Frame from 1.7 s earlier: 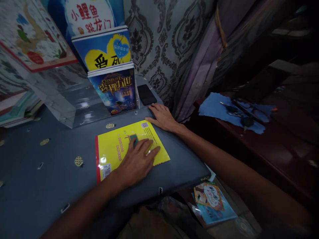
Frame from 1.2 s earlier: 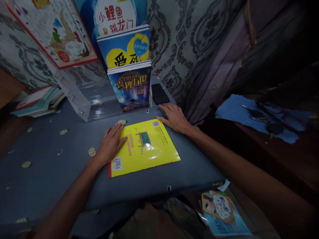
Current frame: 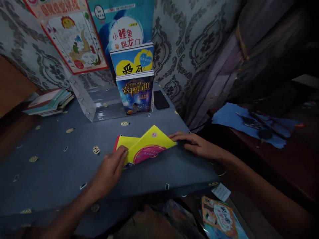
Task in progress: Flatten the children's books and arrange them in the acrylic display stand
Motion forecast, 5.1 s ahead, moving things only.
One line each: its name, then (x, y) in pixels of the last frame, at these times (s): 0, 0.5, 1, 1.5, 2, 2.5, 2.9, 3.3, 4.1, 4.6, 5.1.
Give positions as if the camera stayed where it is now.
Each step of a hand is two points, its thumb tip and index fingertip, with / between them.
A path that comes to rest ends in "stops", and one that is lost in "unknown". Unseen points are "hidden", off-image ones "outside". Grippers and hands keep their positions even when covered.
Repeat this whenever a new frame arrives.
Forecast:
yellow children's math workbook: (145, 147) (137, 148) (139, 149) stops
left hand: (127, 153)/(128, 160) (117, 140)/(117, 144) (116, 141)/(116, 146) (119, 133)/(121, 130) (119, 134)/(122, 131) (120, 133)/(122, 131) (120, 134)/(122, 131) (121, 133)/(124, 131) (148, 126)/(152, 122) (148, 125)/(153, 120) (148, 125)/(151, 122)
right hand: (178, 146)/(168, 143) (157, 143)/(151, 140) (149, 139)/(151, 131) (154, 133)/(153, 126) (121, 135)/(111, 125) (126, 134)/(119, 123) (148, 124)/(142, 116) (152, 118)/(146, 114) (153, 116)/(147, 112) (158, 116)/(152, 112) (156, 118)/(149, 114)

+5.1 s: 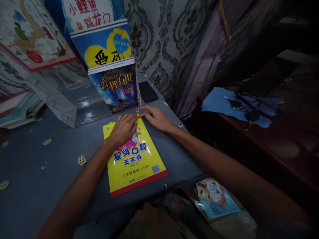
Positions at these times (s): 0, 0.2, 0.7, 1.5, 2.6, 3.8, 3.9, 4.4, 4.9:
left hand: (137, 123)/(139, 119) (138, 126)/(141, 123) (150, 158)/(160, 154) (158, 183)/(167, 174) (118, 215)/(123, 197) (109, 136)/(110, 129) (111, 137)/(110, 129) stops
right hand: (144, 114)/(136, 110) (144, 115)/(136, 112) (142, 117)/(136, 113) (139, 127)/(136, 120) (138, 164)/(129, 159) (138, 171)/(128, 165) (138, 172)/(127, 165) (120, 178)/(109, 165) (123, 137)/(123, 124)

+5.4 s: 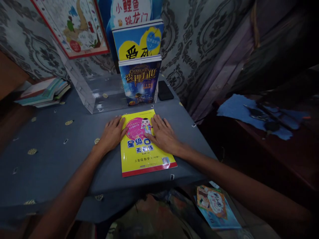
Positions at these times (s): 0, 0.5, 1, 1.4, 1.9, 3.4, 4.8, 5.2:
left hand: (127, 127)/(125, 119) (127, 127)/(125, 119) (142, 152)/(142, 136) (141, 178)/(148, 160) (125, 150)/(125, 139) (125, 135)/(124, 125) (123, 134)/(122, 123) (124, 135)/(122, 126)
right hand: (143, 132)/(150, 119) (151, 162)/(155, 133) (151, 161)/(155, 135) (151, 160)/(156, 134) (151, 160)/(155, 135) (148, 134)/(148, 117) (154, 121)/(152, 119) (153, 121)/(152, 120)

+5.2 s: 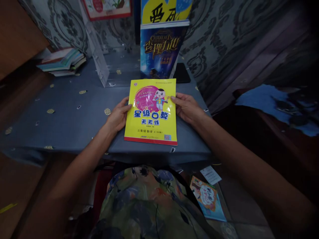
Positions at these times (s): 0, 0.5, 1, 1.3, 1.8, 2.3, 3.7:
yellow children's math workbook: (152, 112) (152, 112) (150, 114) (153, 116) (152, 115) (138, 113) (143, 100)
left hand: (134, 105)/(133, 98) (134, 107)/(132, 96) (132, 107)/(129, 97) (143, 107)/(144, 102) (172, 105)/(163, 108) (148, 117)/(149, 119) (159, 102)/(156, 110)
right hand: (166, 96)/(165, 96) (167, 96)/(165, 96) (167, 98)/(164, 99) (167, 98)/(165, 100) (166, 105)/(163, 96) (165, 107)/(159, 103) (175, 92)/(171, 89)

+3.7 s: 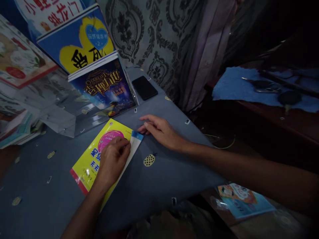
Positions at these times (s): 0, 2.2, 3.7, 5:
left hand: (129, 144)/(131, 152) (120, 197)/(124, 182) (105, 148)/(104, 137) (84, 139)/(84, 134)
right hand: (142, 124)/(136, 121) (126, 132)/(122, 130) (121, 201)/(120, 157) (121, 199)/(114, 151)

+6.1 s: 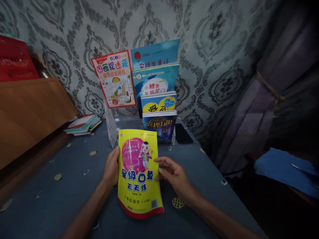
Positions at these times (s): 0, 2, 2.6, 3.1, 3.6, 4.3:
yellow children's math workbook: (139, 174) (149, 174) (140, 167) (127, 163) (121, 145) (101, 99)
left hand: (122, 146)/(125, 148) (143, 190)/(141, 161) (137, 191)/(135, 156) (124, 177)/(123, 156) (118, 151)/(112, 144) (89, 105)/(88, 103)

